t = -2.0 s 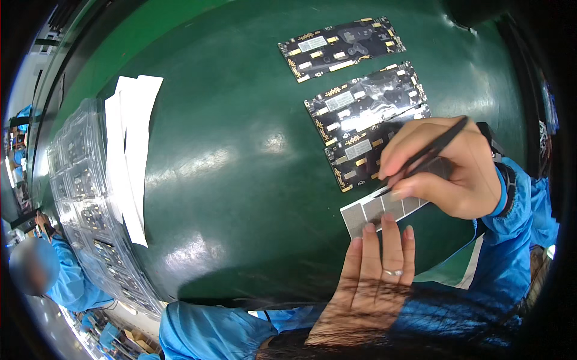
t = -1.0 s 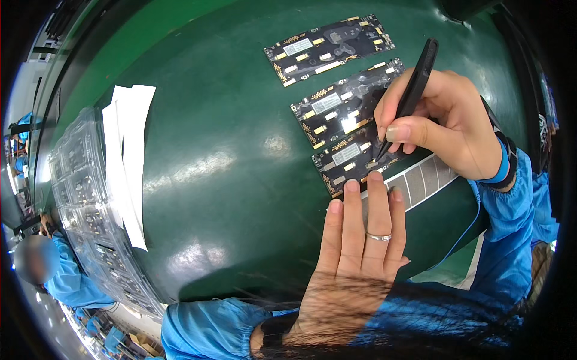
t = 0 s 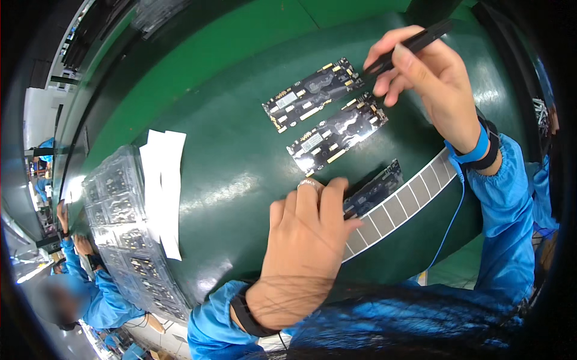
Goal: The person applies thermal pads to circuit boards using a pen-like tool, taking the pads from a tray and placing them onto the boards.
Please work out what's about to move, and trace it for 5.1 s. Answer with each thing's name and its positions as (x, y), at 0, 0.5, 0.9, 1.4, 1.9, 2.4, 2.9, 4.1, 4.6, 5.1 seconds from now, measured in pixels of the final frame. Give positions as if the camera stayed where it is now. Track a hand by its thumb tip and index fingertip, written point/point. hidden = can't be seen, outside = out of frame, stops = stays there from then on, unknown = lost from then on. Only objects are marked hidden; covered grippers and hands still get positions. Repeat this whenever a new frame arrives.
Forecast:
black tweezers: (406, 48) (400, 97) (370, 147) (381, 111) (313, 89) (311, 90) (330, 69) (320, 95) (321, 95) (367, 146)
strip of gray thermal pads: (406, 201) (395, 202) (379, 181) (383, 174) (370, 182) (370, 182) (370, 182) (370, 182) (370, 182) (374, 191)
black circuit board: (370, 192) (186, 53) stops
black circuit board: (338, 134) (338, 134) (338, 134) (338, 134) (331, 143) (331, 143) (330, 140) (331, 142) (332, 145) (333, 137)
left hand: (345, 219)/(336, 188) (403, 279)/(401, 228) (403, 252)/(400, 199) (406, 243)/(402, 192) (392, 225)/(361, 165) (372, 211)/(335, 164) (374, 208)/(331, 156) (379, 208)/(340, 163) (378, 206)/(340, 160) (388, 256)/(379, 217)
right hand: (400, 50)/(374, 48) (383, 129)/(367, 119) (362, 172)/(354, 161) (368, 128)/(361, 125) (303, 110)/(303, 113) (304, 113)/(304, 114) (318, 82)/(320, 92) (311, 113)/(306, 116) (312, 117)/(307, 115) (357, 179)/(348, 165)

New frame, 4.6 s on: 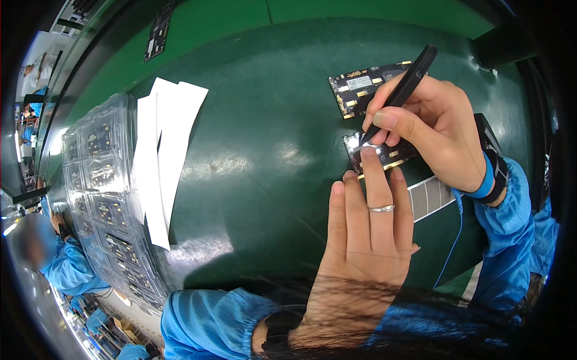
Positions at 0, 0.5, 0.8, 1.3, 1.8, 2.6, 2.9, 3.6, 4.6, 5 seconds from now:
black tweezers: (399, 94) (433, 166) (421, 170) (416, 160) (421, 165) (385, 98) (380, 99) (350, 79) (426, 149) (442, 120)
strip of gray thermal pads: (415, 202) (408, 209) (405, 208) (407, 201) (408, 204) (407, 192) (407, 192) (407, 192) (407, 194) (408, 186)
left hand: (406, 223)/(389, 170) (407, 277)/(407, 236) (408, 277)/(409, 235) (412, 265)/(407, 225) (405, 256)/(398, 220) (396, 224)/(390, 186) (395, 221)/(386, 183) (390, 223)/(370, 174) (400, 258)/(401, 218) (401, 251)/(399, 211)
right hand: (383, 115)/(373, 111) (414, 200)/(408, 181) (402, 196)/(399, 180) (399, 189)/(394, 173) (399, 193)/(398, 179) (375, 124)/(371, 123) (371, 129)/(368, 126) (351, 112)/(363, 113) (412, 170)/(402, 165) (429, 134)/(418, 135)

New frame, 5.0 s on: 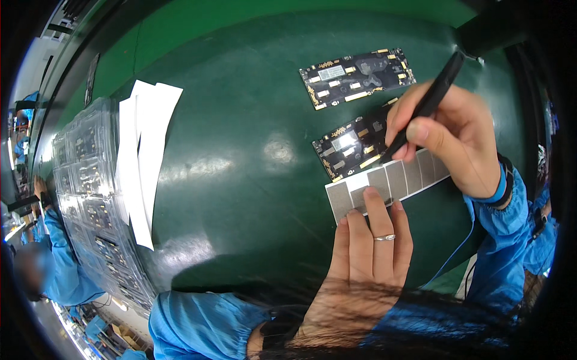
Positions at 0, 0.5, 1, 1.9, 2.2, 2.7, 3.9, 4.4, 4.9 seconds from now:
black tweezers: (425, 108) (386, 81) (387, 85) (476, 51) (411, 154) (395, 151) (398, 99) (431, 54) (404, 79)
strip of gray thermal pads: (393, 181) (403, 185) (403, 185) (403, 185) (394, 198) (391, 196) (397, 164) (401, 160) (401, 160)
black circuit board: (363, 140) (364, 147) (362, 147) outside stops
black circuit board: (358, 77) (358, 77) (358, 77) (358, 77) (358, 77) (358, 77) (358, 77) (379, 100) (399, 138)
left hand: (388, 249)/(384, 207) (400, 244)/(386, 187) (406, 239)/(390, 183) (342, 152)/(303, 90) (396, 269)/(401, 219) (390, 262)/(399, 213) (390, 230)/(379, 174) (395, 206)/(375, 125) (396, 241)/(378, 168)
right hand: (410, 124)/(399, 125) (376, 104)/(370, 110) (379, 116)/(373, 116) (481, 46)/(450, 44) (396, 184)/(385, 165) (383, 183)/(378, 169) (386, 112)/(376, 114) (424, 55)/(407, 58) (390, 89)/(382, 93)

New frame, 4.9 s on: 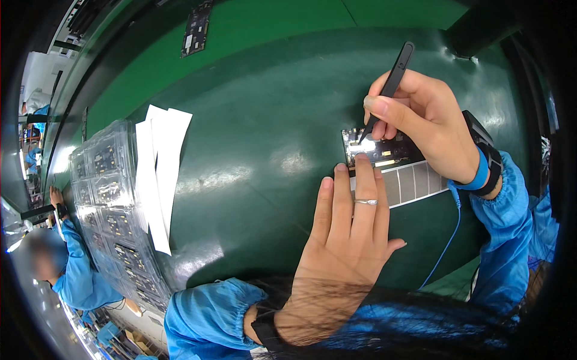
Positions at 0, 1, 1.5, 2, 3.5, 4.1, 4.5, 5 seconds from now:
black tweezers: (388, 92) (397, 120) (397, 152) (402, 107) (390, 110) (411, 108) stops
strip of gray thermal pads: (398, 185) (398, 185) (384, 199) (400, 191) stops
black circuit board: (386, 148) (381, 151) (381, 151) (381, 151) (374, 151) stops
left hand: (393, 244)/(370, 176) (397, 267)/(376, 201) (393, 273)/(372, 225) (396, 262)/(377, 210) (390, 228)/(372, 179) (390, 233)/(382, 182) (387, 232)/(376, 182) (386, 234)/(378, 185)
right hand: (373, 103)/(368, 106) (383, 140)/(376, 137) (382, 177)/(378, 169) (391, 116)/(383, 121) (381, 121)/(371, 122) (402, 120)/(395, 125) (400, 121)/(392, 126) (398, 126)/(391, 130)

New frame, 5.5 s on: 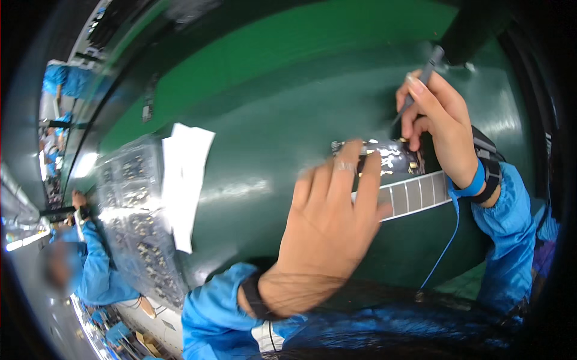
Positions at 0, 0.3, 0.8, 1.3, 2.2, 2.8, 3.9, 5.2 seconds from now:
black tweezers: (417, 87) (455, 76) (428, 54) (427, 52) (426, 61) hidden (428, 92) (430, 85)
black circuit board: (379, 157) (381, 109) (207, 29) stops
black circuit board: hidden hidden hidden (171, 294) (163, 252) (145, 252) (360, 208) (360, 208)
black circuit board: hidden hidden hidden hidden hidden hidden (350, 134) (363, 145)
black circuit board: hidden hidden hidden hidden hidden hidden (357, 156) (326, 108)
left hand: (378, 211)/(372, 154) (348, 110)/(336, 90) (176, 236)/(152, 219) (161, 284)/(156, 279) (152, 244)/(137, 235) (120, 255)/(114, 242) (322, 155)/(313, 126) (341, 158)/(355, 136)
right hand: (412, 80)/(400, 92) (467, 71)/(448, 57) (420, 59)/(406, 56) (420, 58)/(405, 54) (409, 65)/(396, 73) unknown

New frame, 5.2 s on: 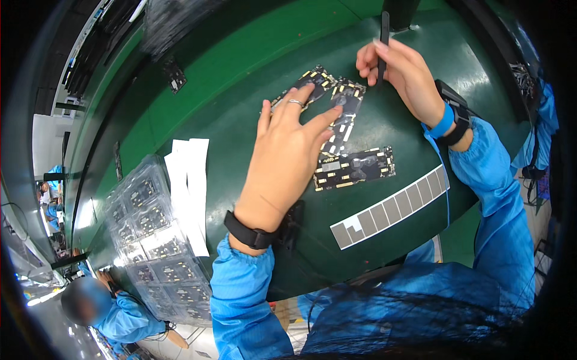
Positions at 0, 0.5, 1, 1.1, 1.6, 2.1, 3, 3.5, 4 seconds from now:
black tweezers: (383, 49) (361, 135) (392, 115) (385, 137) (378, 157) (379, 151) (374, 151) (369, 109) (368, 108)
strip of gray thermal pads: (393, 209) (393, 209) (389, 196) (380, 189) (382, 192) (384, 190) (385, 189) (395, 179) (395, 179)
black circuit board: (355, 168) (351, 162) (352, 156) (352, 156) (352, 156) (352, 156) (352, 156) (352, 156) (361, 160)
black circuit board: (343, 117) (341, 131) (336, 128) stops
black circuit board: (302, 93) (316, 104) stops
left hand: (326, 133)/(333, 111) (318, 143)/(338, 123) (420, 254)/(410, 199) (420, 241)/(408, 185) (426, 249)/(413, 199) (427, 243)/(412, 194) (421, 221)/(409, 198) (418, 222)/(405, 187) (394, 204)/(383, 173)
right hand: (380, 43)/(365, 61) (368, 155)/(365, 168) (382, 136)/(371, 132) (377, 160)/(366, 151) (370, 179)/(362, 162) (373, 171)/(366, 161) (367, 172)/(361, 160) (362, 127)/(356, 121) (364, 123)/(358, 121)

